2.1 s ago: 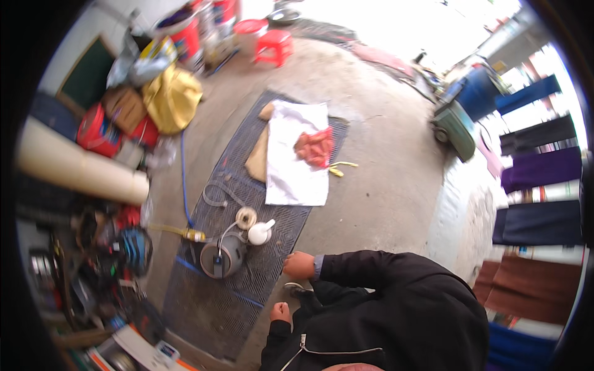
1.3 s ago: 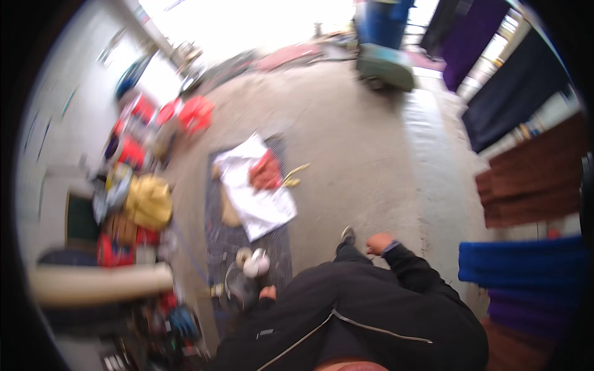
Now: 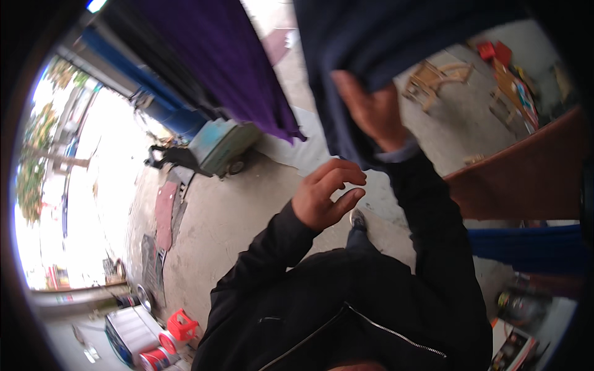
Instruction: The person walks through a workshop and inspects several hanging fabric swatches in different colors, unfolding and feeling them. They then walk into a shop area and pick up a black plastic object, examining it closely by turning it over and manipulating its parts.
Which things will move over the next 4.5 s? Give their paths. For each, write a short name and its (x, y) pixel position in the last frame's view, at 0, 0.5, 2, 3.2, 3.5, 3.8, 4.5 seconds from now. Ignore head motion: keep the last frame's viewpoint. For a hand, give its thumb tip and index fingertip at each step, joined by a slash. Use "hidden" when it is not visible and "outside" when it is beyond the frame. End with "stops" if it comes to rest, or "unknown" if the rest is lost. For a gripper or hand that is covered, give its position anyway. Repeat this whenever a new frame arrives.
navy blue towel: (371, 42) (253, 35) (307, 11) stops
gray towel: (153, 56) (153, 56) (153, 56) (117, 61) (111, 69) (112, 72) (108, 85)
left hand: (361, 191)/(359, 181) outside outside (110, 32)/(93, 66) (102, 36)/(93, 66) (115, 21)/(109, 44) (125, 57)/(140, 74)
right hand: (337, 81)/(337, 78) (280, 102)/(273, 72) (147, 30)/(125, 41) unknown

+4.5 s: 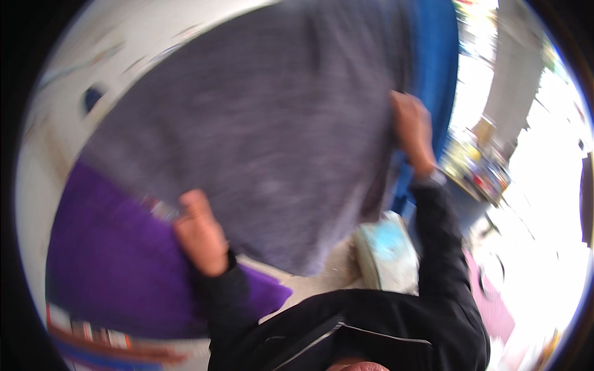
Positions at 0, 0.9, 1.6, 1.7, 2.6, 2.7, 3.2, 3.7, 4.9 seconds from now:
navy blue towel: (121, 326) (121, 326) (106, 311) (109, 310) (101, 330) (108, 329) (106, 317) (95, 330) (117, 309)
gray towel: (269, 130) outside stops
left hand: (187, 189)/(210, 207) (90, 320)/(87, 331) (84, 325)/(87, 323) (86, 326)/(91, 328) (64, 308)/(61, 301) (82, 308)/(79, 298) (56, 296)/(67, 289) unknown
right hand: (399, 109)/(392, 98) (408, 138)/(432, 126) (172, 323)/(155, 309) (159, 319)/(142, 303) (63, 333)/(65, 321) unknown

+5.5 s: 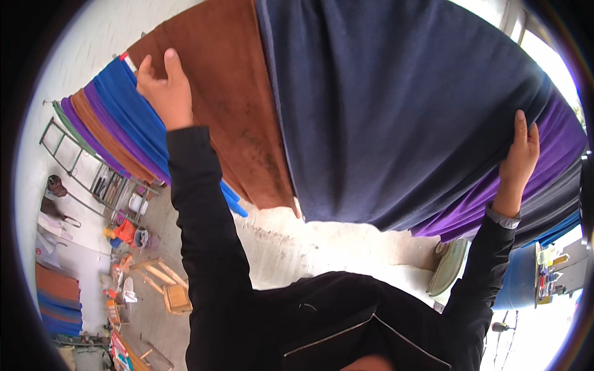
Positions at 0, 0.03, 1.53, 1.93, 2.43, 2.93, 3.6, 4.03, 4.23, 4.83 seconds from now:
navy blue towel: (390, 111) (391, 114) (425, 103) (425, 103) (425, 103) (371, 101) (372, 87) stops
purple towel: (543, 158) (543, 158) (543, 158) (543, 158) (543, 158) (543, 158) (532, 177) (527, 169) (528, 180) (519, 183)
brown towel: (227, 102) (227, 102) (259, 107) (248, 104) (314, 138) stops
left hand: (183, 50)/(165, 55) (180, 49)/(159, 57) (186, 31)/(143, 50) (138, 63)/(134, 75) (246, 43)/(233, 33) (226, 24)/(228, 29) (331, 62)/(286, 30) (485, 123)/(485, 105) (515, 120)/(513, 109) (529, 110)/(518, 94)
right hand: (521, 112)/(515, 110) (520, 113)/(514, 111) (510, 123)/(527, 114) (509, 117)/(523, 108) (505, 123)/(520, 116) (488, 120)/(487, 123) (514, 139)/(518, 144) (482, 141)/(495, 144) (522, 160)/(533, 162) (561, 123)/(555, 122)

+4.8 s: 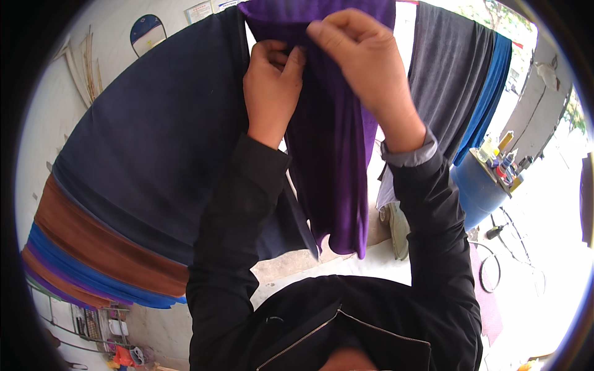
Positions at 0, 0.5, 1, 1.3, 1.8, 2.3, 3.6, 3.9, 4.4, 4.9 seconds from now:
purple towel: (334, 130) (340, 110) (332, 114) (318, 119) (313, 128) (319, 130) (435, 122) stops
gray towel: (445, 83) (445, 83) (445, 83) (445, 83) (445, 83) (445, 83) (445, 83) (454, 88) (416, 79) (402, 77)
left hand: (295, 51)/(277, 50) (260, 51)/(256, 70) (285, 60)/(266, 65) (233, 73)/(222, 71) (253, 105)/(242, 85) outside (417, 117)/(408, 91) (417, 85)/(391, 70) (354, 61)/(332, 61) (385, 97)/(369, 79)
right hand: (313, 25)/(317, 31) (438, 7)/(430, 9) (383, 55)/(377, 57) (414, 53)/(409, 54) (387, 74)/(379, 77) (405, 15)/(397, 23) (450, 116)/(467, 112) (449, 112)/(457, 108) (453, 113)/(456, 111) (465, 106)/(481, 106)

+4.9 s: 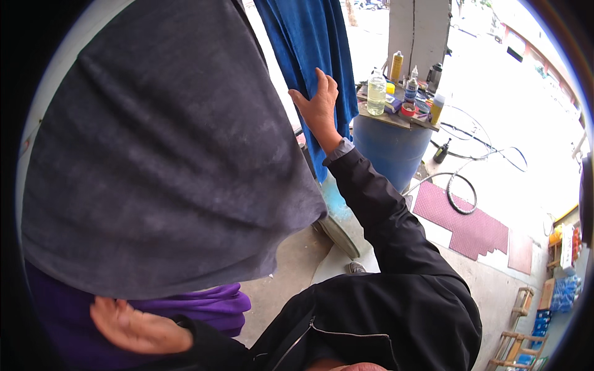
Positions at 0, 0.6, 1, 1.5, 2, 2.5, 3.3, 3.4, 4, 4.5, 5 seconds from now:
bright blue towel: (311, 60) (318, 52) (314, 63) (297, 77) (292, 84) (295, 59) (327, 83) (331, 81) (325, 104) (319, 107) (323, 86)
left hand: (119, 318)/(102, 306) (331, 126)/(300, 104) (329, 132)/(320, 136) (326, 153)/(321, 156) (298, 167)/(296, 172) (301, 144)/(311, 128) (443, 86)/(457, 97) (463, 102)/(468, 108) (429, 177)/(420, 166) (398, 184)/(396, 160) (338, 166)/(336, 166)
right hand: (292, 93)/(317, 71) (315, 92)/(324, 93) (334, 100)/(338, 89) (334, 103)/(332, 105) (346, 118)/(346, 124) (358, 125)/(363, 131) (356, 126)/(357, 134) (355, 125)/(357, 133) (351, 125)/(350, 131) stops

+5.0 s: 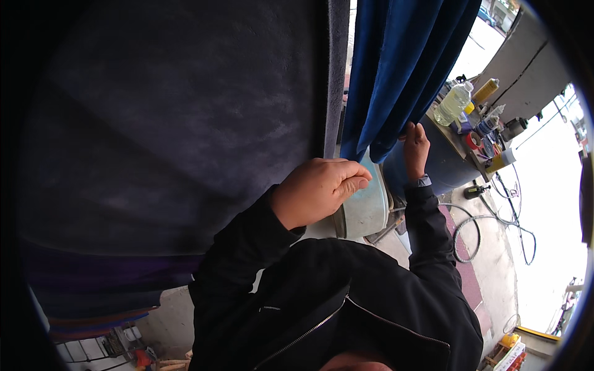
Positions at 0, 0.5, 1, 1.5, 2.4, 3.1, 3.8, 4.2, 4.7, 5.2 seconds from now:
bright blue towel: (404, 65) (395, 56) (393, 65) (393, 65) (393, 65) (393, 65) (445, 52) (418, 48) (418, 25) (420, 40)
left hand: (367, 182)/(366, 177) (354, 174)/(349, 168) (354, 185)/(356, 177) (355, 171)/(353, 167) (355, 124)/(335, 95) (363, 104)/(342, 88) (349, 169)/(361, 151) (351, 177)/(352, 168) (393, 154)/(375, 136) (401, 165)/(381, 165)
right hand: (410, 123)/(407, 131) (404, 132)/(405, 136) (346, 200)/(347, 183) (391, 174)/(379, 180) (387, 202)/(386, 199) (389, 208)/(387, 209) (418, 143)/(405, 136) (413, 147)/(396, 147) (424, 178)/(429, 179) (433, 183)/(436, 180)

